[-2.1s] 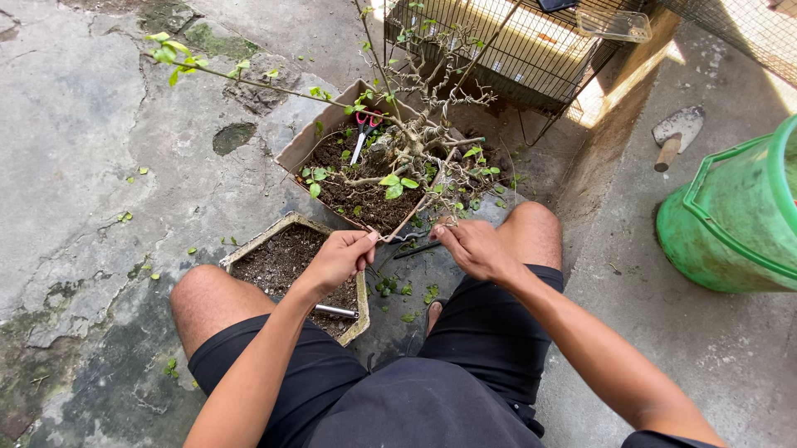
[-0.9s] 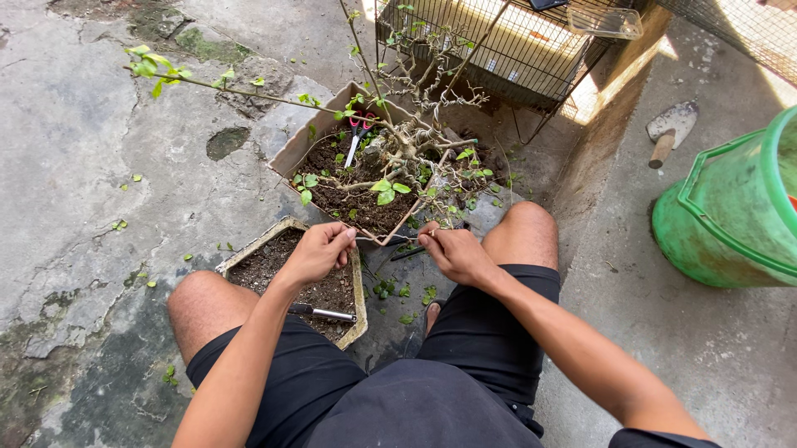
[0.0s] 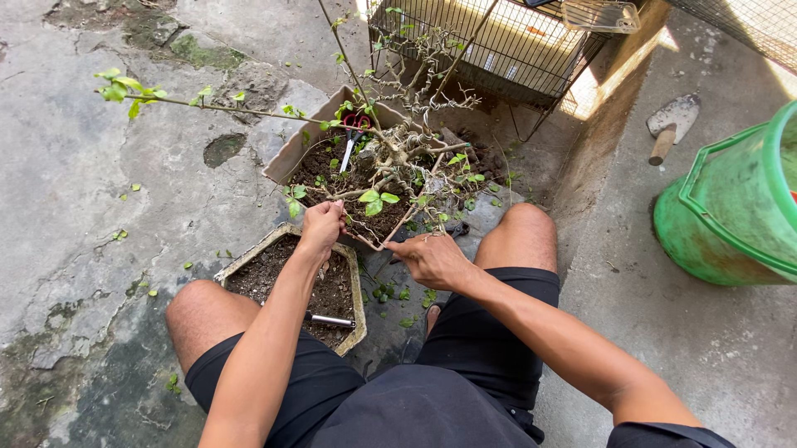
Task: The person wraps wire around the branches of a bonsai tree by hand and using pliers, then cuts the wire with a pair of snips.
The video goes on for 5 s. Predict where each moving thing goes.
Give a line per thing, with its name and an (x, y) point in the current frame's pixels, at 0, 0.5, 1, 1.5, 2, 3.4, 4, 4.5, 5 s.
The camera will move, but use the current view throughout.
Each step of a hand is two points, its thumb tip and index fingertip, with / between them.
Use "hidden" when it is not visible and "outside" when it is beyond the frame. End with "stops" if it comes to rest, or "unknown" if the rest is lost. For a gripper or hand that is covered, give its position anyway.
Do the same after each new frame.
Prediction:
piece of silver wire: (362, 229) (371, 239) hidden hidden hidden (371, 217) (398, 166) (402, 155) (406, 155)
left hand: (341, 201)/(346, 214) (349, 228)/(352, 236) (376, 231)/(359, 240) (378, 241)/(333, 229) (374, 234)/(326, 231) (329, 218)/(339, 210) (373, 175)/(376, 169) (396, 159)/(396, 159) (398, 160)/(394, 159)
right hand: (402, 254)/(387, 246) (398, 228)/(398, 230) (440, 207)/(441, 202) (434, 170)/(450, 156) (432, 164)/(433, 158) (426, 156)/(416, 150) (416, 166)/(408, 162) (416, 157)/(408, 155) (417, 153)/(411, 156)

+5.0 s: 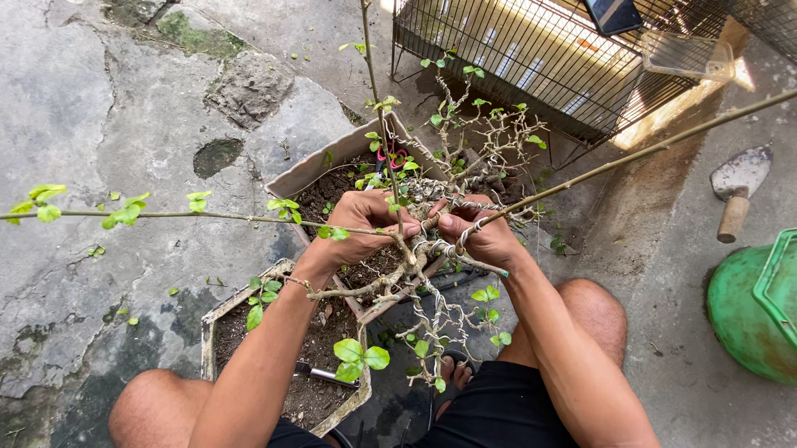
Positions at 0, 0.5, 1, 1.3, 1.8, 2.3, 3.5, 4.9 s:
piece of silver wire: (426, 220) (427, 220) (421, 218) (423, 217) (417, 219) (424, 218) (426, 216) (415, 200)
left hand: (415, 231)/(412, 226) (417, 228)/(409, 227) (404, 235)/(402, 233) (405, 249)/(401, 246) (400, 253)/(386, 248) (400, 227)/(407, 212) (416, 216)/(406, 221) (414, 207)/(400, 220)
right hand: (441, 218)/(432, 216) (443, 217)/(435, 215) (443, 216)/(436, 213) (437, 213)/(432, 210) (430, 233)/(428, 221) (440, 228)/(456, 235) (442, 234)/(438, 177) (419, 190)/(423, 184)

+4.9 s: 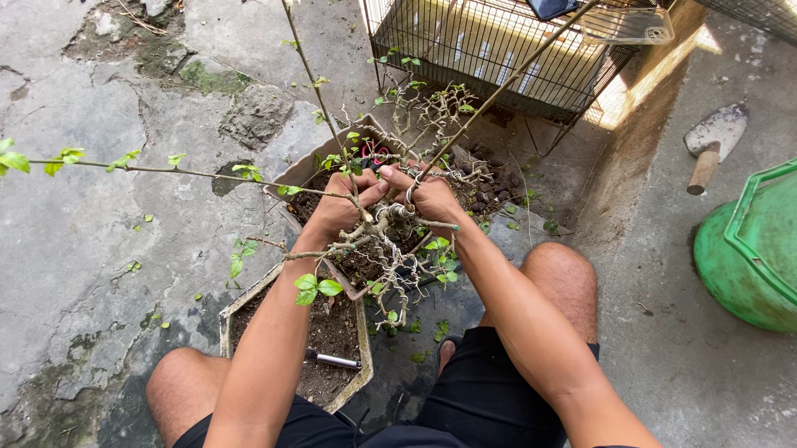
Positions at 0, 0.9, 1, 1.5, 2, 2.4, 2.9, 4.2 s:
piece of silver wire: (387, 182) (396, 184) (395, 180) (394, 187) (396, 181) (392, 173) (405, 178) (402, 184)
left hand: (386, 187)/(375, 201) (389, 179)/(377, 189) (384, 176)/(376, 188) (375, 188)/(378, 181) (378, 194)/(388, 168) (384, 178)/(395, 163) (385, 173)/(397, 172) (374, 184)/(376, 170)
right hand: (389, 171)/(396, 169) (407, 186)/(399, 178) (405, 187)/(401, 179) (420, 184)/(407, 192) (447, 185)/(410, 179) (447, 167)/(407, 184) (426, 189)/(421, 182) (435, 194)/(427, 193)

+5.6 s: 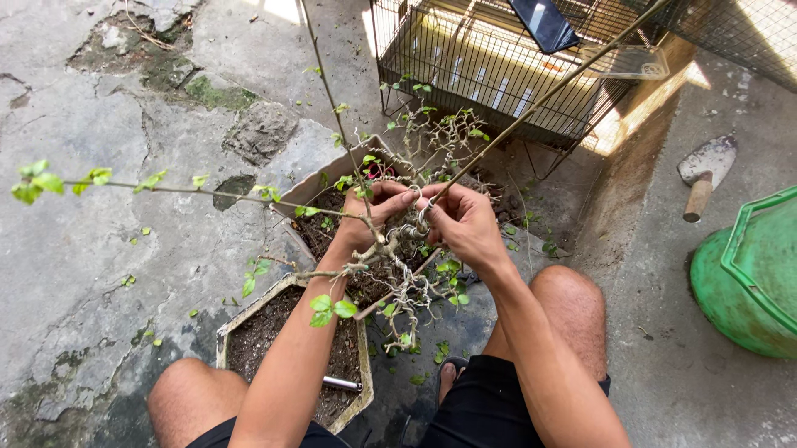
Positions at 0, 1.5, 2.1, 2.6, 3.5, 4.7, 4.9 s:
piece of silver wire: (418, 199) (391, 179) (387, 169) (387, 168) (397, 166) (409, 194) (409, 195)
left hand: (408, 196)/(409, 196) (353, 148)/(355, 163) (349, 149)/(347, 126) (343, 140)/(346, 131) (363, 145)/(364, 142) (401, 209)/(408, 193) (407, 209)/(412, 194)
right hand: (421, 205)/(418, 197) (424, 210)/(417, 202) (423, 209)/(421, 196) (425, 208)/(422, 195) (422, 213)/(421, 185) (441, 196)/(411, 181) (439, 197)/(404, 188)

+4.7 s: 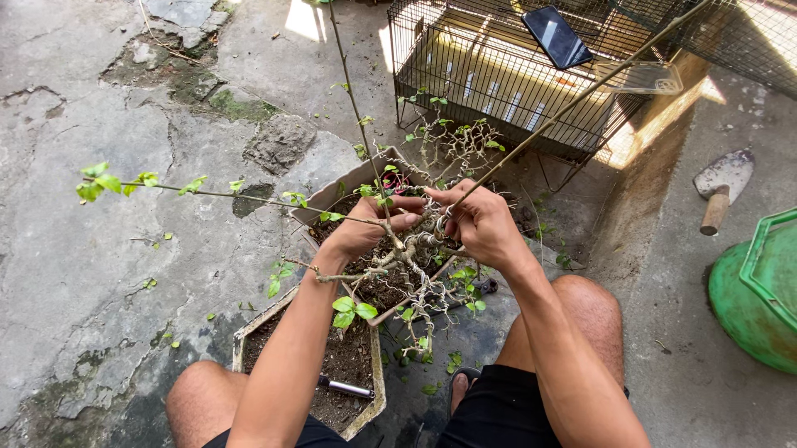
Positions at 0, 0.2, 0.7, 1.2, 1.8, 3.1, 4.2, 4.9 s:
piece of silver wire: (425, 205) (424, 206) (417, 204) (424, 209) (429, 211) (461, 201) (458, 186) (455, 180)
left hand: (416, 219)/(423, 204) (422, 220)/(426, 205) (418, 206)/(419, 195) (419, 207)/(420, 206) (419, 212)/(424, 207) (436, 213)/(439, 193) (433, 210)/(434, 184) (433, 210)/(430, 181)
right hand: (457, 208)/(427, 193) (454, 209)/(420, 199) (433, 203)/(429, 195) (456, 210)/(454, 212) (450, 223)/(450, 218) (487, 186)/(487, 199) (482, 168)/(483, 179) (474, 159)/(503, 150)

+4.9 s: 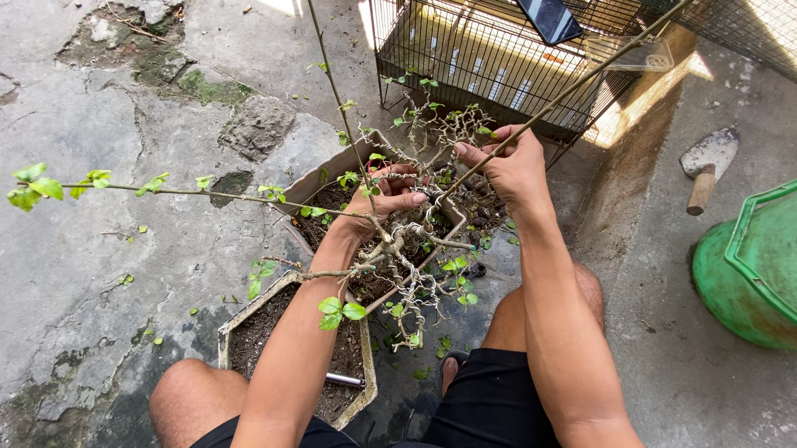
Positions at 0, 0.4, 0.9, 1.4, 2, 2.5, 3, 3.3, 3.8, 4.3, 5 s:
piece of silver wire: (442, 168) (444, 166) (441, 162) (438, 163) (441, 174) (426, 181) (433, 187) (457, 188) (488, 187) (467, 182) (483, 171)
left hand: (420, 200)/(416, 169) (422, 201)/(424, 160) (421, 201)/(425, 162) (417, 200)/(417, 167) (411, 183)/(409, 179) (408, 188)/(408, 184) (409, 189)/(410, 185) (420, 203)/(421, 194) (426, 200)/(427, 190) (430, 196)/(426, 189) (360, 211)/(362, 204)
right hand: (462, 146)/(492, 135) (467, 158)/(471, 148) (465, 156)/(461, 152) (460, 156)/(460, 152) (477, 174)/(468, 164) (447, 175)/(435, 165) (453, 184)/(443, 182) (474, 188)/(468, 185) (505, 190)/(499, 181) (480, 175)/(476, 177) (551, 163)/(538, 167)

